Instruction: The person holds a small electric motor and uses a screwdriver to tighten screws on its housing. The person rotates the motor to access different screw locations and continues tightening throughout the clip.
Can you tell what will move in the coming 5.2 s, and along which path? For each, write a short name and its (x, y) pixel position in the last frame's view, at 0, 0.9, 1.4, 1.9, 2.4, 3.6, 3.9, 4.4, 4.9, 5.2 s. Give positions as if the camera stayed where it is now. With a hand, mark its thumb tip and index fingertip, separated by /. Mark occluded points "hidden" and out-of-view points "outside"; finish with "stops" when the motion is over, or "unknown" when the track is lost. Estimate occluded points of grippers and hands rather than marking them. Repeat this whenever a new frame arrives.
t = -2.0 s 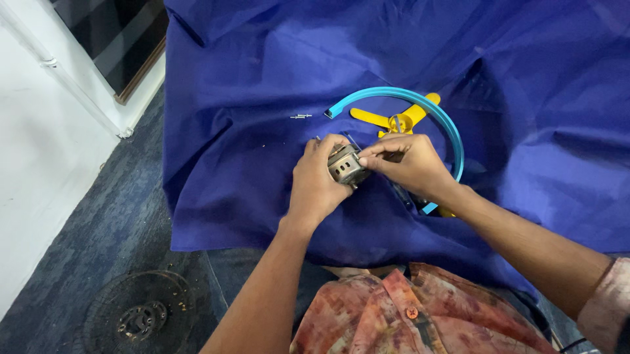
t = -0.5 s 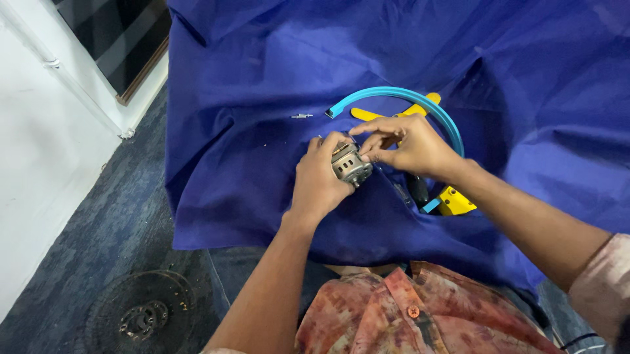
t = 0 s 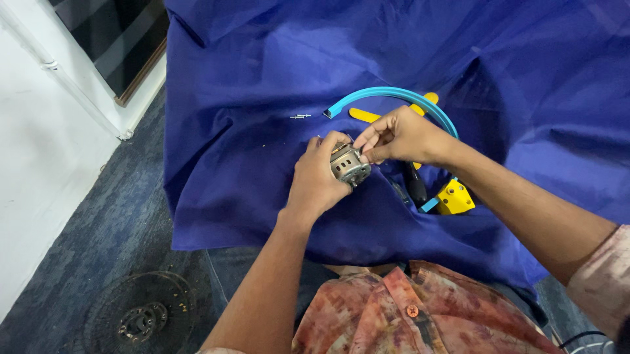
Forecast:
small metal electric motor: (348, 165) (347, 164) (346, 163) (341, 164) (356, 137) (341, 145) (329, 133) (319, 142) stops
black-handled screwdriver: (389, 181) (389, 181) (389, 181) (389, 181) (389, 181) (389, 181) (389, 181) (379, 154) stops
left hand: (359, 180)/(346, 144) (352, 188)/(345, 144) (351, 189)/(343, 144) (336, 185)/(349, 145) (370, 135)/(344, 125) (355, 154)/(322, 135) (335, 135)/(305, 129) (328, 149)/(301, 130) (329, 152)/(307, 135) (331, 152)/(309, 134)
right hand: (366, 161)/(355, 148) (376, 156)/(359, 152) (383, 150)/(367, 141) (354, 192)/(349, 144) (358, 144)/(378, 135) (364, 181)/(372, 166) (391, 138)/(391, 143) (383, 168)/(394, 165) (397, 164)/(401, 174) (391, 167)/(400, 163)

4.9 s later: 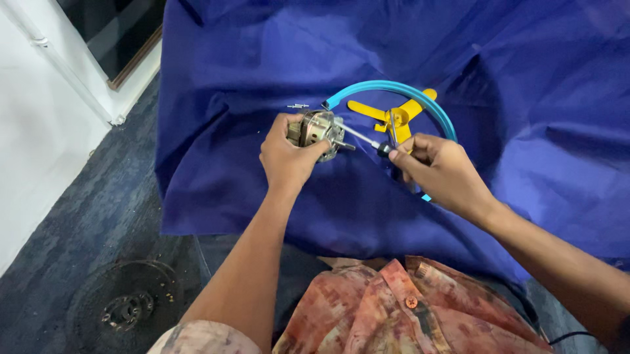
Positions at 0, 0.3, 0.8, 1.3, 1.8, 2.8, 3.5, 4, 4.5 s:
small metal electric motor: (317, 134) (319, 132) (320, 132) (320, 132) (325, 133) (327, 136) (330, 137) stops
black-handled screwdriver: (382, 149) (379, 148) (379, 149) (379, 147) (392, 124) (377, 127) (380, 125) (387, 129) (386, 131)
left hand: (326, 141)/(305, 123) (329, 141)/(307, 122) (329, 141)/(306, 122) (329, 141)/(306, 122) (327, 140)/(304, 123) (333, 140)/(310, 123) (338, 142)/(313, 123) (342, 144)/(318, 127) (344, 145)/(319, 127)
right hand: (395, 155)/(398, 166) (390, 158)/(398, 154) (387, 161)/(395, 156) (387, 160)/(395, 160) (411, 137)/(409, 130) (398, 140)/(393, 114) (405, 138)/(400, 115) (413, 143)/(422, 129) (409, 146)/(417, 132)

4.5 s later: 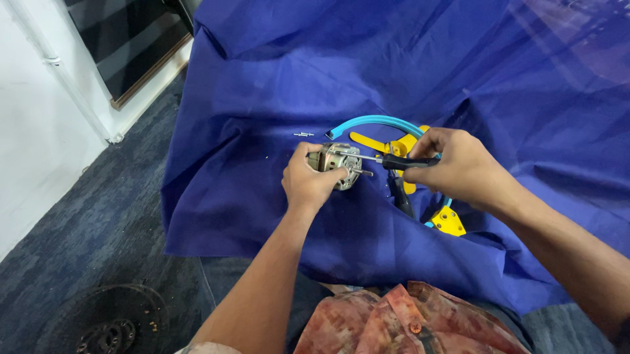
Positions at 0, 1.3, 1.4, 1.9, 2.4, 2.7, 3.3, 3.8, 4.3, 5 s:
left hand: (345, 172)/(323, 154) (344, 169)/(316, 151) (344, 168)/(315, 149) (346, 167)/(318, 149) (343, 167)/(315, 146) stops
right hand: (407, 176)/(414, 163) (398, 165)/(404, 165) (399, 163)/(405, 162) (407, 172)/(409, 154) (395, 173)/(403, 146) (389, 168)/(397, 146) (404, 168)/(406, 154) (396, 168)/(402, 154) (401, 165)/(407, 160) (397, 174)/(401, 152)

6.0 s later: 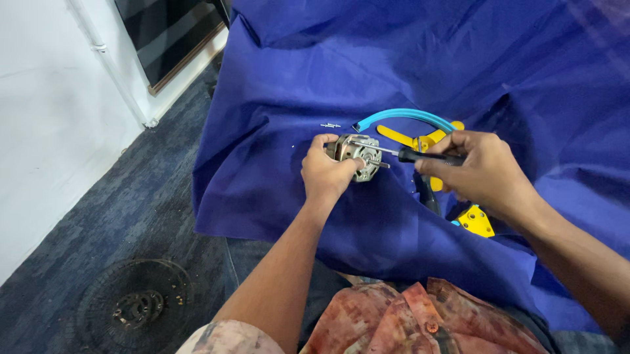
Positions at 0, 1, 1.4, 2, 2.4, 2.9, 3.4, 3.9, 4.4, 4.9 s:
right hand: (426, 169)/(434, 163) (426, 161)/(432, 169) (427, 160)/(429, 159) (409, 180)/(423, 151) (409, 181)/(424, 160) (416, 180)/(427, 159) (421, 173)/(435, 160) (425, 169)/(432, 170) (417, 164)/(423, 162) (420, 165)/(431, 143)

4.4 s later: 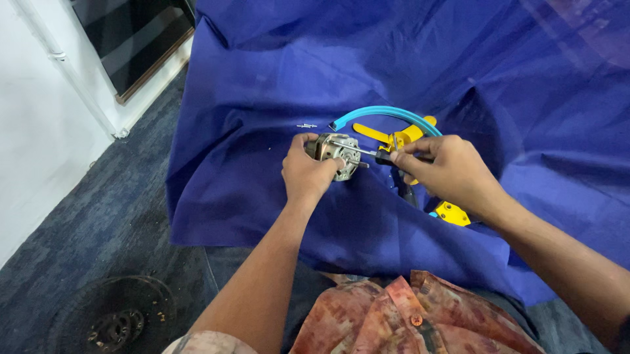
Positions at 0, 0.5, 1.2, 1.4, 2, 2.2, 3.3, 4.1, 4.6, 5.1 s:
right hand: (395, 161)/(402, 158) (398, 161)/(408, 139) (393, 177)/(400, 140) (408, 165)/(412, 151) (399, 159)/(408, 160) (401, 166)/(411, 154) (393, 163)/(399, 147) (395, 157)/(396, 165) (395, 169)/(394, 139) (392, 180)/(399, 154)

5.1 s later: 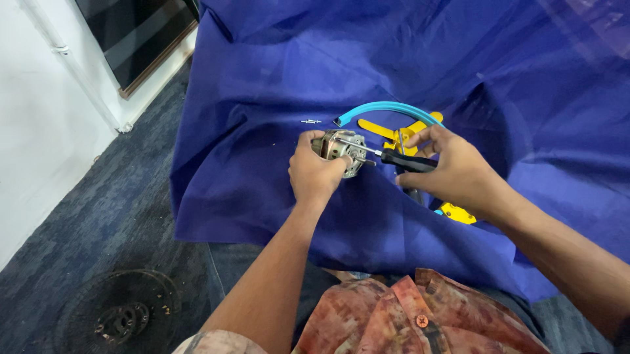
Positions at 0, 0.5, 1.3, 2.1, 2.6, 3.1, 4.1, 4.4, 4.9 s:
right hand: (397, 177)/(404, 150) (402, 170)/(412, 162) (400, 175)/(411, 155) (397, 175)/(410, 150) (407, 172)/(414, 170) (404, 172)/(409, 177) (404, 162)/(407, 163) (411, 174)/(417, 164) (411, 169)/(421, 158)

